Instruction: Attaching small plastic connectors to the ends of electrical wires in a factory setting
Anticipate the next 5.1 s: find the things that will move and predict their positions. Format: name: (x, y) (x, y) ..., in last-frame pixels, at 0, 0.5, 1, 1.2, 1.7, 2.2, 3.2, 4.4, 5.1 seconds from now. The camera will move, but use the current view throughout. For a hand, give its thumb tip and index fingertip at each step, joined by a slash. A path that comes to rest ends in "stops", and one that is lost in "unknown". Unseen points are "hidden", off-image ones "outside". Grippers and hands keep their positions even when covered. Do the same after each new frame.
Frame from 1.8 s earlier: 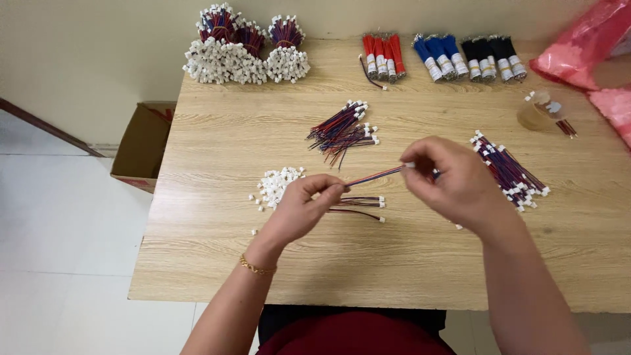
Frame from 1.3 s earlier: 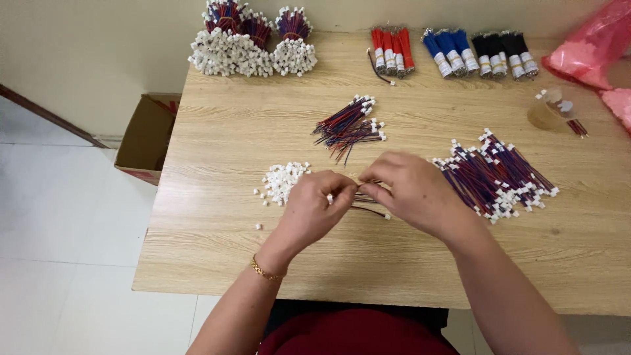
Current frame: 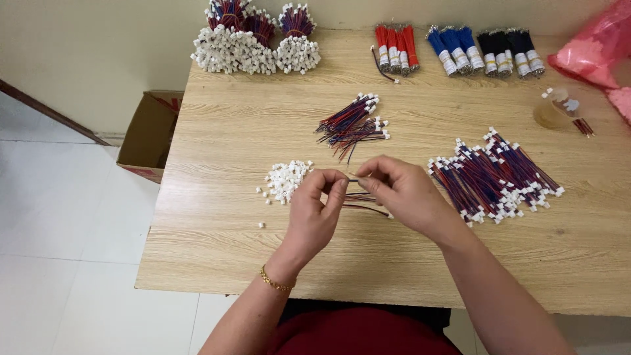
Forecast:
red and blue wire lead with white plug: (353, 179) (351, 180) (347, 183) (346, 188) (336, 196) (348, 190) stops
small white plastic connector: (261, 225) (261, 225) (261, 225) (261, 225) (294, 210) (330, 194) (342, 190) stops
left hand: (343, 179)/(345, 180) (343, 179)/(346, 179) (342, 180)/(344, 182) (336, 188)/(335, 184) (268, 229)/(261, 223) (323, 192)/(327, 183) (335, 188)/(343, 182) (339, 192)/(343, 185) (335, 185)/(343, 180)
right hand: (363, 181)/(359, 174) (359, 187)/(359, 185) (356, 189)/(358, 187) (355, 191)/(357, 192) (342, 202)/(345, 204) (353, 191)/(356, 195) (356, 194)/(360, 198) (349, 194)/(352, 197) (355, 194)/(359, 194)

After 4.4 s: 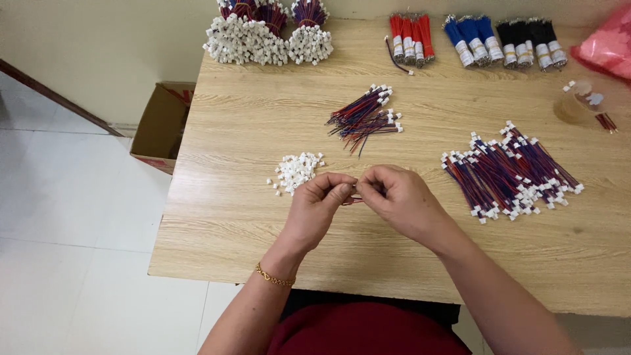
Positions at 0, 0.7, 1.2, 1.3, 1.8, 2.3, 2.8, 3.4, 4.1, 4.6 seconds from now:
red and blue wire lead with white plug: (359, 184) (361, 181) (360, 182) (362, 183) (373, 182) (373, 175) (380, 192) stops
red and blue wire lead with white plug: hidden hidden hidden hidden hidden (383, 132) (408, 135) (396, 148) (392, 166) (390, 175)
left hand: (349, 185)/(354, 179) (345, 178)/(353, 173) (348, 180)/(355, 175) (348, 181)/(354, 176) (345, 195)/(347, 191) (342, 191)/(343, 181) (369, 166)/(370, 140) (380, 169)/(378, 140) (358, 179)/(362, 175) (387, 182)/(394, 176)
right hand: (360, 188)/(363, 190) (366, 187)/(370, 187) (368, 184)/(371, 187) (366, 184)/(369, 188) (390, 169)/(387, 159) (399, 137)/(406, 134) (422, 135)/(423, 127) (423, 148)/(422, 142) (425, 161)/(427, 152) (398, 174)/(394, 167)

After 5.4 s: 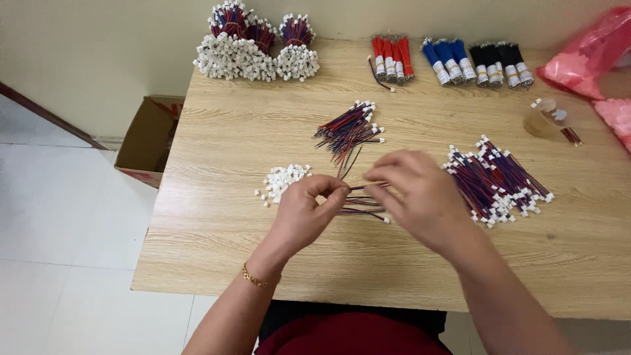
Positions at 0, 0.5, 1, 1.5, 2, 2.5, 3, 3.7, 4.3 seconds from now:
red and blue wire lead with white plug: (363, 186) (360, 184) (355, 188) (346, 194) (343, 192) (349, 186) (350, 170) (350, 185) (352, 191)
left hand: (345, 190)/(349, 190) (337, 183)/(341, 179) (346, 186)/(348, 188) (336, 191)/(341, 193) (333, 192)/(337, 197) (309, 167)/(309, 161) (313, 165)/(311, 164) (335, 184)/(336, 175) (338, 191)/(340, 182)
right hand: (368, 187)/(369, 177) (368, 190)/(366, 190) (362, 190)/(363, 192) (350, 195)/(350, 193) (349, 196)/(348, 193) (353, 189)/(353, 189) (354, 176)/(354, 176) (354, 193)/(357, 193) (360, 196)/(360, 198)

